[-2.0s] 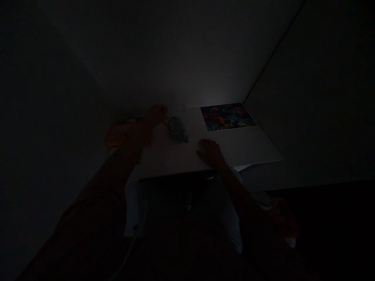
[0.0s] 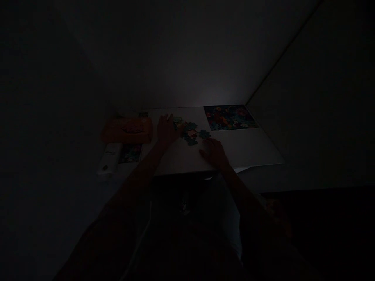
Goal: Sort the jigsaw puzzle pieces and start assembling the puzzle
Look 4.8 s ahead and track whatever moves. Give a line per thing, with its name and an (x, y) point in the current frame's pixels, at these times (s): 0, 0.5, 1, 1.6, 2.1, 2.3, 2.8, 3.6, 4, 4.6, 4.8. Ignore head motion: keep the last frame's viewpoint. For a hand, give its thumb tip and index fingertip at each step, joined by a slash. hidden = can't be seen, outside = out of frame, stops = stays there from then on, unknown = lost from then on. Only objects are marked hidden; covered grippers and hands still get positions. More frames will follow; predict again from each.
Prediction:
pink jigsaw piece: (192, 133) (192, 133) (195, 154) (194, 156) (200, 152) (200, 153) hidden hidden (261, 147) (237, 149) (234, 147)
left hand: (182, 127)/(171, 116) (184, 142)/(180, 131) (172, 148)/(168, 140) (167, 146)/(166, 142) (162, 143)/(160, 140) (164, 144)/(162, 142) (170, 146)/(168, 144) (166, 146)/(167, 144) (168, 148)/(166, 144) (166, 146)/(164, 141) (166, 148)/(163, 141)
right hand: (201, 151)/(202, 141) (199, 150)/(203, 139) (200, 151)/(201, 141) (202, 148)/(201, 145) (207, 147)/(208, 142) (207, 147)/(210, 142) (210, 165)/(232, 153) (247, 156)/(328, 143) (245, 150)/(276, 135) (229, 146)/(235, 140) (193, 156)/(194, 143)

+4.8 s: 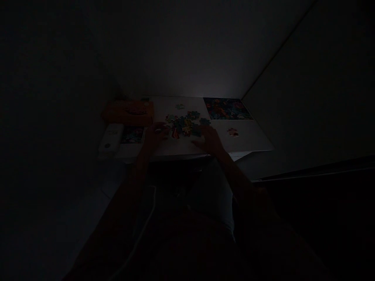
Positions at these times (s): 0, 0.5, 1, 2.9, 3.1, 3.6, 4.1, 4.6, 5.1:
red patterned jigsaw piece: (175, 133) (176, 143) (176, 143) (176, 143) (176, 143) (176, 143) hidden hidden hidden
yellow and orange jigsaw piece: (186, 130) (187, 130) (187, 130) hidden hidden (186, 136) (182, 139) stops
yellow and red jigsaw piece: (204, 122) (204, 122) (204, 122) (204, 122) (204, 122) (204, 122) (204, 123) (204, 121) (211, 113)
left hand: (169, 131)/(165, 125) (166, 128)/(163, 125) (167, 130)/(166, 129) (168, 129)/(166, 130) (168, 129)/(166, 130) (173, 134)/(170, 132) stops
right hand: (193, 141)/(195, 129) (179, 146)/(180, 133) (184, 135)/(189, 126) (213, 140)/(233, 91) (204, 141)/(217, 104) (185, 140)/(190, 128) (195, 135)/(202, 126) (202, 129)/(203, 117) (203, 120)/(213, 107)

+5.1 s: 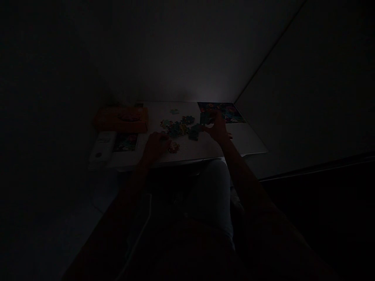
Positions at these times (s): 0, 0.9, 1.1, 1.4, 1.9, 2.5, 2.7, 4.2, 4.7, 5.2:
orange jigsaw piece: (193, 136) (192, 135) (194, 134) (195, 133) (194, 132) (178, 136) (174, 137) (180, 131) (185, 144) (185, 144)
red and orange jigsaw piece: hidden hidden hidden hidden hidden hidden hidden (174, 131) (195, 136) (195, 136)
yellow and red jigsaw piece: (206, 118) (200, 126) stops
left hand: (169, 141)/(167, 139) (175, 147)/(168, 138) (176, 147)/(168, 138) (174, 146)/(167, 138) (174, 143)/(168, 138) (169, 138)/(167, 142) stops
right hand: (197, 125)/(207, 111) (188, 137)/(190, 132) (191, 138)/(195, 130) (195, 133)/(195, 131) (197, 124)/(195, 130) (173, 140)/(176, 140) (173, 139)/(176, 142) (183, 133)/(184, 138) (193, 141)/(196, 138) (193, 139)/(198, 135)

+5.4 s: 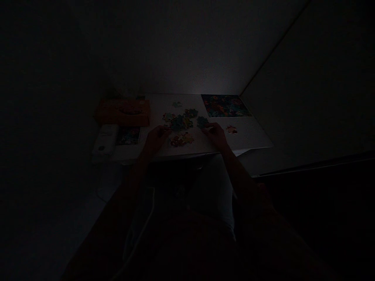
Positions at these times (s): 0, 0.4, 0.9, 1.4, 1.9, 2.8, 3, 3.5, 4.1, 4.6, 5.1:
red and orange jigsaw piece: (203, 123) (201, 130) (208, 129) (212, 124) (209, 125) (196, 139) stops
yellow and red jigsaw piece: (202, 121) (202, 121) (202, 121) (202, 121) (202, 121) (202, 121) (202, 121) (203, 117) (232, 125) (229, 129) (229, 129)
right hand: (201, 129)/(205, 128) (196, 134)/(199, 128) (212, 122)/(208, 128) (215, 122)/(214, 121) (213, 122)/(215, 125) (200, 123)/(204, 121) (204, 119)/(204, 122) (213, 117)/(209, 125) (236, 122)/(234, 129) (200, 127)/(203, 121) (208, 122)/(209, 126)

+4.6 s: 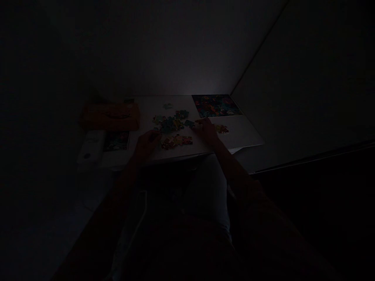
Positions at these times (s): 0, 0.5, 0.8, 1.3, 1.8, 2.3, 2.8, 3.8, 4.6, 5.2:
dark red jigsaw piece: (190, 124) (195, 128) (195, 129) (195, 131) (195, 133) (195, 133) (195, 133) (195, 133) (195, 133) hidden
yellow-green jigsaw piece: hidden (178, 124) (178, 124) (180, 122) (187, 109) (224, 123) (221, 129) stops
pale green jigsaw piece: hidden hidden hidden hidden hidden hidden hidden (181, 117) (197, 125) hidden
right hand: (192, 128)/(195, 122) (200, 123)/(201, 127) (188, 128)/(189, 123) (179, 127)/(182, 118) (188, 121)/(188, 104) (223, 126)/(229, 123) (184, 131)/(185, 122) (177, 119)/(180, 123) (200, 127)/(199, 121) (178, 130)/(178, 120)

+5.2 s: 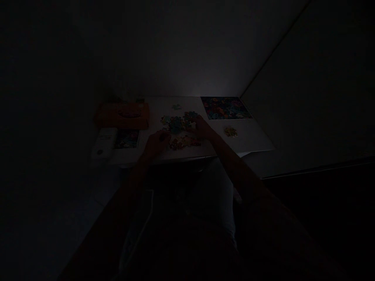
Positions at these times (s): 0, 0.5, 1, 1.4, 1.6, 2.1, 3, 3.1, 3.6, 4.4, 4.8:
multicoloured jigsaw piece: (189, 125) (190, 122) (205, 128) hidden hidden hidden (206, 134) stops
red and teal jigsaw piece: hidden hidden hidden (185, 124) (185, 124) (191, 118) (233, 132) stops
peach and dark patterned jigsaw piece: hidden hidden (191, 115) (191, 115) (191, 115) (191, 115) (191, 115) (191, 115) (193, 116) (202, 112) (205, 115)
right hand: (186, 130)/(186, 121) (187, 129)/(188, 118) (203, 134)/(204, 125) (194, 132)/(194, 125) (181, 130)/(181, 122) (194, 117)/(195, 122) (234, 130)/(238, 131) (233, 130)/(236, 130) (193, 121)/(196, 114) (206, 109)/(201, 116) (208, 116)/(207, 126)

